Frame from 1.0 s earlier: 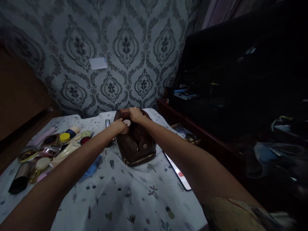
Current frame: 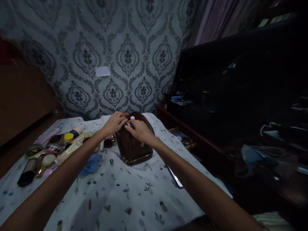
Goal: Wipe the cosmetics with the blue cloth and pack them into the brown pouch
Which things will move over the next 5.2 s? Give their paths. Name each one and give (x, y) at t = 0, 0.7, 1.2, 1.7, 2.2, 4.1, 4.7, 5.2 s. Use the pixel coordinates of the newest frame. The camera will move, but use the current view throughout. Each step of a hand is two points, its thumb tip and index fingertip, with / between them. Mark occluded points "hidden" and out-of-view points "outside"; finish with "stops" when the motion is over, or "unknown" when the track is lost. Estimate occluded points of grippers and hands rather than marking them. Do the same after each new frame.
small jar with yellow lid: (69, 137) (69, 137) (69, 137) (69, 137) (69, 137) (69, 137) (69, 137) (68, 130)
peach jar with dark blue lid: (76, 132) (76, 132) (76, 132) (76, 132) (76, 132) hidden (70, 138) (70, 137)
silver-pink tube: (110, 125) (110, 125) (109, 128) (105, 135) (100, 134) stops
left hand: (127, 120)/(127, 122) (92, 145)/(95, 144) (113, 136)/(112, 133) (103, 135)/(101, 131) (100, 142)/(98, 138) unknown
right hand: (126, 125)/(126, 123) (107, 170)/(104, 169) (104, 172)/(100, 174) (104, 173)/(100, 175) stops

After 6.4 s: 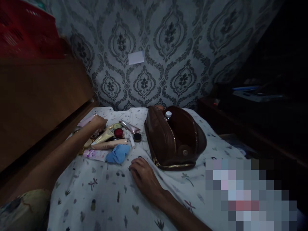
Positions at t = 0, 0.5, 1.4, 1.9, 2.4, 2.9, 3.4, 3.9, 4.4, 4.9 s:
blue cloth: (118, 153) (118, 153) (118, 153) (118, 153) (118, 153) (118, 153) (117, 151) (109, 139) (110, 141) (124, 163)
small jar with yellow lid: hidden hidden hidden hidden hidden (118, 148) (129, 154) stops
peach jar with dark blue lid: (103, 123) (103, 122) (113, 115) (109, 120) stops
long peach tube: (110, 144) (110, 144) (110, 144) (110, 144) (110, 144) (110, 144) (115, 142) (103, 123) (103, 128) (99, 132)
left hand: (106, 126)/(106, 123) (104, 122)/(103, 119) (114, 116)/(113, 113) (105, 123)/(104, 122) (111, 116)/(110, 118) (121, 135)/(122, 137) (114, 146)/(116, 141) (102, 126)/(101, 125) (110, 139)/(112, 135) (127, 160)/(133, 147)
right hand: (133, 169)/(129, 172) (132, 169)/(129, 172) (133, 167)/(128, 169) (132, 168)/(129, 172) (132, 169)/(128, 172) (121, 157)/(123, 147) (133, 150)/(133, 149) (133, 150)/(132, 148) (132, 152)/(131, 147) (128, 158)/(131, 149)

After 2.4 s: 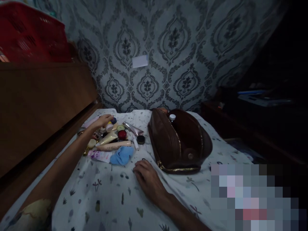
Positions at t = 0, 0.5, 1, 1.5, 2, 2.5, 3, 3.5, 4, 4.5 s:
blue cloth: (122, 155) (122, 155) (121, 153) (113, 141) (113, 143) (128, 165) (128, 168) (127, 167) (127, 164) (128, 166)
small jar with yellow lid: hidden (124, 148) (135, 155) (135, 156) (134, 155) (135, 156) (133, 158) hidden hidden hidden
long peach tube: (114, 146) (114, 146) (119, 144) (107, 125) (107, 129) (103, 133) stops
left hand: (115, 118)/(113, 120) (126, 137)/(126, 139) (117, 148)/(120, 143) (106, 127)/(105, 126) (114, 141)/(116, 136) (131, 162)/(137, 149) (129, 165)/(130, 151) (129, 162)/(127, 153) (129, 158)/(126, 158) (130, 163)/(129, 153)
right hand: (136, 171)/(132, 174) (125, 159)/(127, 149) (138, 152)/(137, 151) (137, 153)/(136, 150) (136, 154)/(135, 149) (132, 160)/(135, 152) (130, 160)/(130, 156) (129, 158)/(129, 157) (130, 165)/(129, 154) (132, 157)/(130, 160)

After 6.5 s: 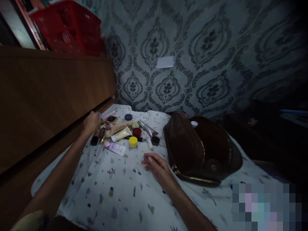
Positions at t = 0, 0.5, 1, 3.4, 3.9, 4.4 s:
blue cloth: (100, 117) (101, 120) (108, 122) (146, 154) stops
frosted jar with gold lid: (100, 124) (100, 123) (114, 116) (150, 163) (151, 163) (150, 166)
left hand: (101, 118)/(102, 117) (108, 125)/(102, 120) (118, 113)/(114, 116) (149, 154)/(150, 153) stops

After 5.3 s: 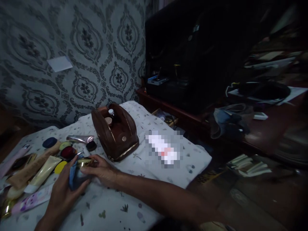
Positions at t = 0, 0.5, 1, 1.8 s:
blue cloth: (74, 175) (72, 177) (74, 174) (94, 137)
frosted jar with gold lid: (84, 167) (88, 162) (87, 161) (103, 113)
left hand: (88, 176)/(78, 154) (81, 178)/(80, 160) (82, 169)/(79, 160) (93, 131)/(99, 130)

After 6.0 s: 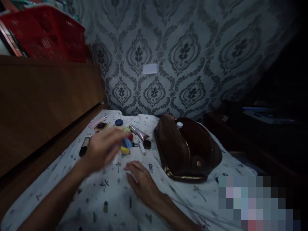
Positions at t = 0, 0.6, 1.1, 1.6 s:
blue cloth: (127, 142) (118, 121) (120, 115) (140, 163)
peach jar with dark blue lid: (119, 123) (120, 122) (123, 115) (153, 164)
left hand: (117, 141)/(126, 132) (118, 123)/(121, 117) (123, 119)/(125, 111) (146, 168)/(152, 152)
right hand: (130, 174)/(123, 171) (130, 176)/(124, 175) (132, 172)/(128, 169) (160, 159)/(150, 157)

